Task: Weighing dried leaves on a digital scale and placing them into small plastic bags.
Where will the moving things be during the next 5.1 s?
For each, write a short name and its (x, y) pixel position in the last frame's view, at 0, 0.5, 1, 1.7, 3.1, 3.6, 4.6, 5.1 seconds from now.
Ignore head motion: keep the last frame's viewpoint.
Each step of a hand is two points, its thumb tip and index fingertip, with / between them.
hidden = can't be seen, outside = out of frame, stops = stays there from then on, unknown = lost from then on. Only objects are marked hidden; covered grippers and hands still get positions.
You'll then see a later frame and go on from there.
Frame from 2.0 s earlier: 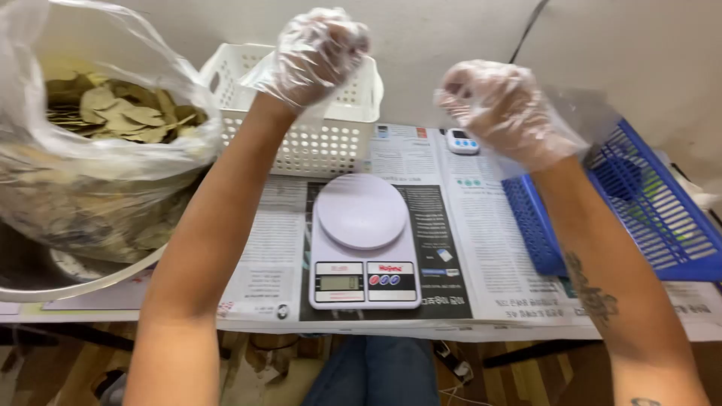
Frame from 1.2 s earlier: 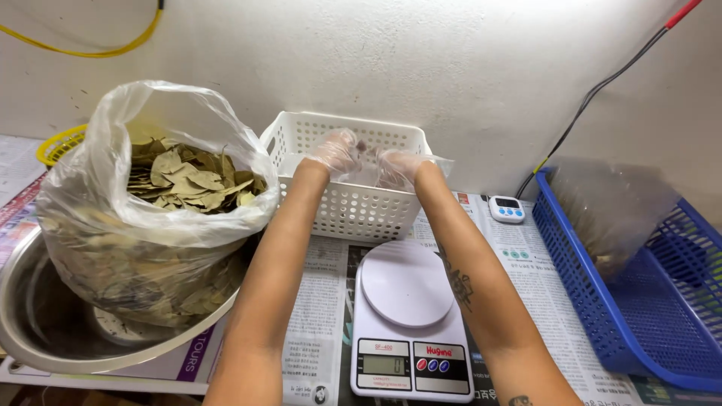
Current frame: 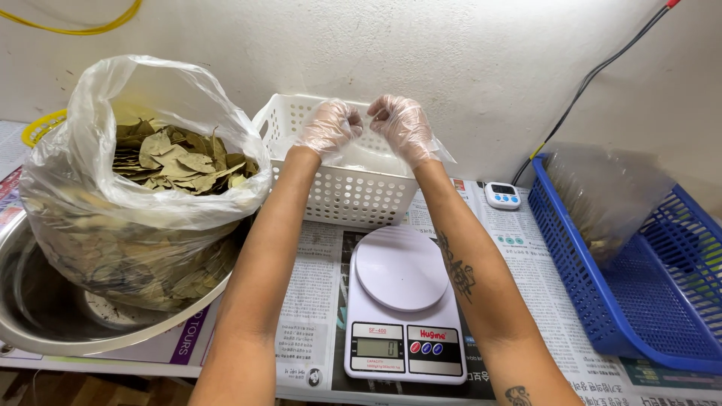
small clear plastic bag: (365, 141) (367, 143) (428, 147) (411, 249) (397, 247) (401, 244) (392, 244) (391, 242)
left hand: (359, 132)/(363, 129) (361, 130)/(361, 119) (408, 130)/(408, 122) (395, 222)/(398, 225) (379, 217)/(388, 210) (388, 219)/(374, 219) (387, 208)/(391, 205) (405, 241)/(399, 203)
right hand: (371, 129)/(368, 116) (374, 121)/(372, 112) (458, 144)/(449, 149) (427, 222)/(428, 233) (422, 233)/(418, 225) (409, 262)/(401, 263) (425, 231)/(418, 242) (487, 218)/(402, 206)

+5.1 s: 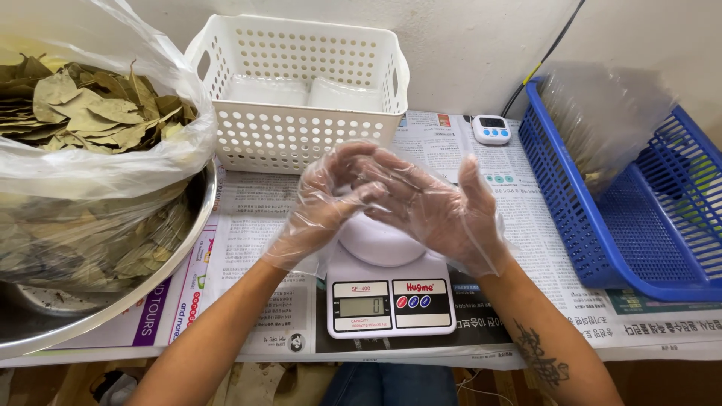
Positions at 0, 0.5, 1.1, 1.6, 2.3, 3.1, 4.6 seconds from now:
small clear plastic bag: (367, 194) (372, 194) (373, 203) (366, 199) (331, 212) (268, 252) (236, 255)
left hand: (383, 191)/(373, 147) (399, 246)/(395, 160) (410, 237)/(427, 179) (397, 221)/(410, 211) (365, 238)/(369, 205) (281, 281)/(245, 212) (262, 278)/(210, 201)
right hand: (476, 158)/(377, 151) (488, 160)/(369, 156) (476, 167)/(354, 176) (465, 167)/(351, 181) (351, 237)/(333, 230) (255, 218)/(239, 208) (104, 106)/(70, 100)

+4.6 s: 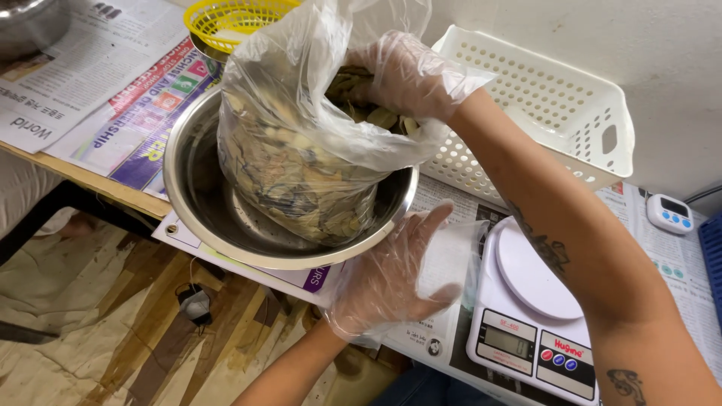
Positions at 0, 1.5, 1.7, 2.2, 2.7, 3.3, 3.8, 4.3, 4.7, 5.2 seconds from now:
small clear plastic bag: (449, 257) (446, 265) (502, 256) (599, 220) (566, 224) (584, 229) (579, 231) (590, 250) (583, 239) (623, 249)
handful of dried bay leaves: (355, 81) (654, 223) (624, 267) (619, 279) stops
left hand: (462, 287)/(445, 202) (465, 292)/(438, 202) (520, 292)/(511, 194) (610, 245)/(633, 169) (560, 235)/(588, 174) (565, 275)/(600, 194) (574, 268)/(604, 188) (589, 269)/(623, 207) (562, 251)/(590, 190) (600, 272)/(626, 241)
right hand: (356, 84)/(333, 70) (609, 204)/(607, 176) (584, 247)/(593, 218) (576, 254)/(578, 217) (578, 259)/(583, 238) (619, 264)/(618, 258) (554, 262)/(565, 255) (578, 286)/(569, 265) (587, 276)/(580, 253) (592, 265)/(604, 248)

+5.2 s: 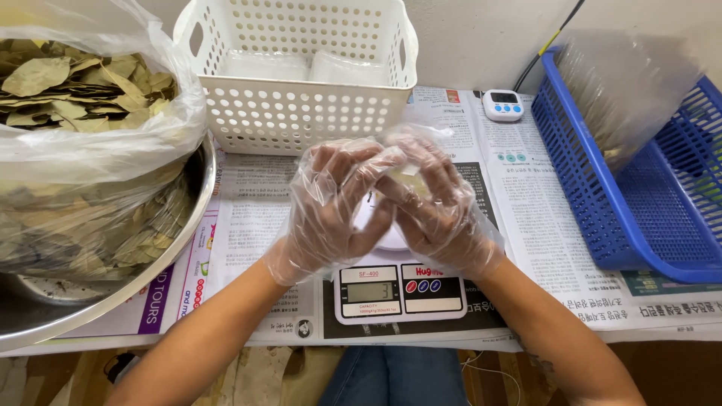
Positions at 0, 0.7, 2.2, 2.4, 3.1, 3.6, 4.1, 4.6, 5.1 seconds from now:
small clear plastic bag: (400, 164) (384, 133) (409, 137) (412, 132) (388, 166) (371, 147) (359, 154) (350, 157) (353, 151)
handful of dried bay leaves: (404, 194) (404, 194) (404, 194) (404, 194) (404, 194) (404, 194) (404, 194) (395, 187) (389, 180)
left hand: (391, 194)/(392, 155) (392, 181)/(371, 187) (358, 136)/(361, 150) (365, 141)/(364, 145) (401, 189)/(417, 127) (367, 162)/(350, 90) (364, 181)/(339, 93) (361, 169)/(340, 80) (366, 175)/(341, 92)
right hand: (395, 188)/(377, 171) (380, 199)/(366, 182) (400, 183)/(445, 122) (416, 172)/(418, 127) (399, 228)/(363, 180) (427, 201)/(403, 177) (422, 152)/(412, 138) (384, 211)/(384, 167) (392, 195)/(392, 180)

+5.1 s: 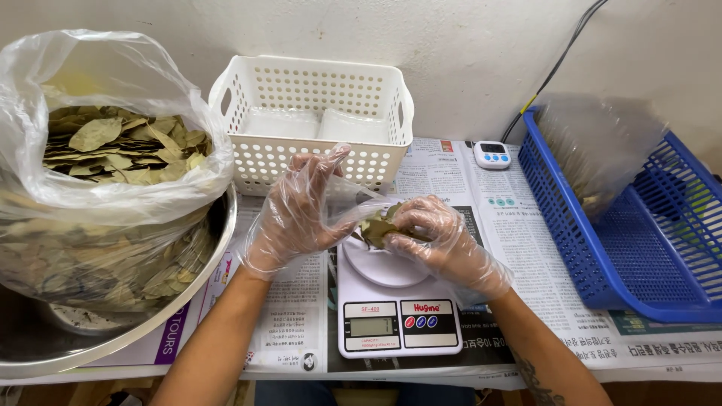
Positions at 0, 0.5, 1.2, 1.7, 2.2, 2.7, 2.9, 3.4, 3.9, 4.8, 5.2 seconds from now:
small clear plastic bag: (355, 203) (351, 206) (357, 208) (364, 216) (363, 210) (373, 213) (373, 210) (373, 207) (372, 212) (347, 199) (326, 186)
sprig of dried bay leaves: hidden (405, 214) (451, 186) (430, 195) (396, 213) (385, 218) (373, 212) (369, 211) (367, 216) (343, 199) (326, 207)
left hand: (367, 224)/(346, 155) (356, 221)/(335, 153) (362, 215)/(341, 145) (371, 227)/(351, 148) (383, 218)/(351, 151) (373, 217)/(349, 167) (372, 216)/(350, 168) (380, 225)/(364, 163) (381, 224)/(364, 169) (367, 202)/(335, 155) (319, 187)/(343, 147)
right hand: (389, 240)/(390, 226) (415, 216)/(411, 209) (443, 187)/(456, 176) (418, 204)/(441, 184) (409, 214)/(402, 204) (400, 218)/(396, 206) (391, 198)/(382, 188) (394, 198)/(383, 186) (383, 202)/(394, 189) (411, 184)/(411, 178) (394, 194)/(398, 190)

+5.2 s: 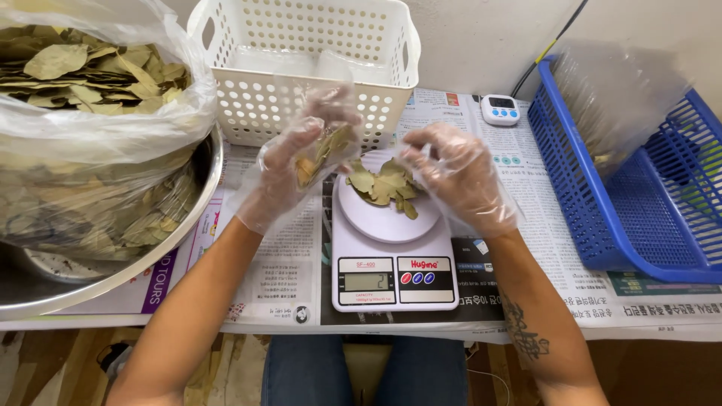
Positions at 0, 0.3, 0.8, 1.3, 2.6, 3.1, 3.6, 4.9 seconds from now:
small clear plastic bag: (325, 130) (353, 154) (392, 130) (389, 140) (394, 155) (396, 158) (395, 168) (387, 149)
sprig of dried bay leaves: (324, 153) (340, 179) (371, 144) (369, 151) (383, 152) (388, 155) (388, 168) (376, 145)
left hand: (317, 129)/(344, 87) (343, 161)/(386, 135) (376, 162)/(381, 117) (383, 160)/(379, 135) (413, 165)/(411, 153) (399, 181)/(398, 158) (408, 200)/(409, 155) (385, 156)/(385, 150)
right hand: (398, 143)/(403, 140) (396, 169)/(411, 101) (426, 129)/(441, 138) (425, 139)/(420, 139) (410, 150)/(424, 150) (407, 151)/(420, 148) (392, 174)/(408, 169) (414, 148)/(408, 143)

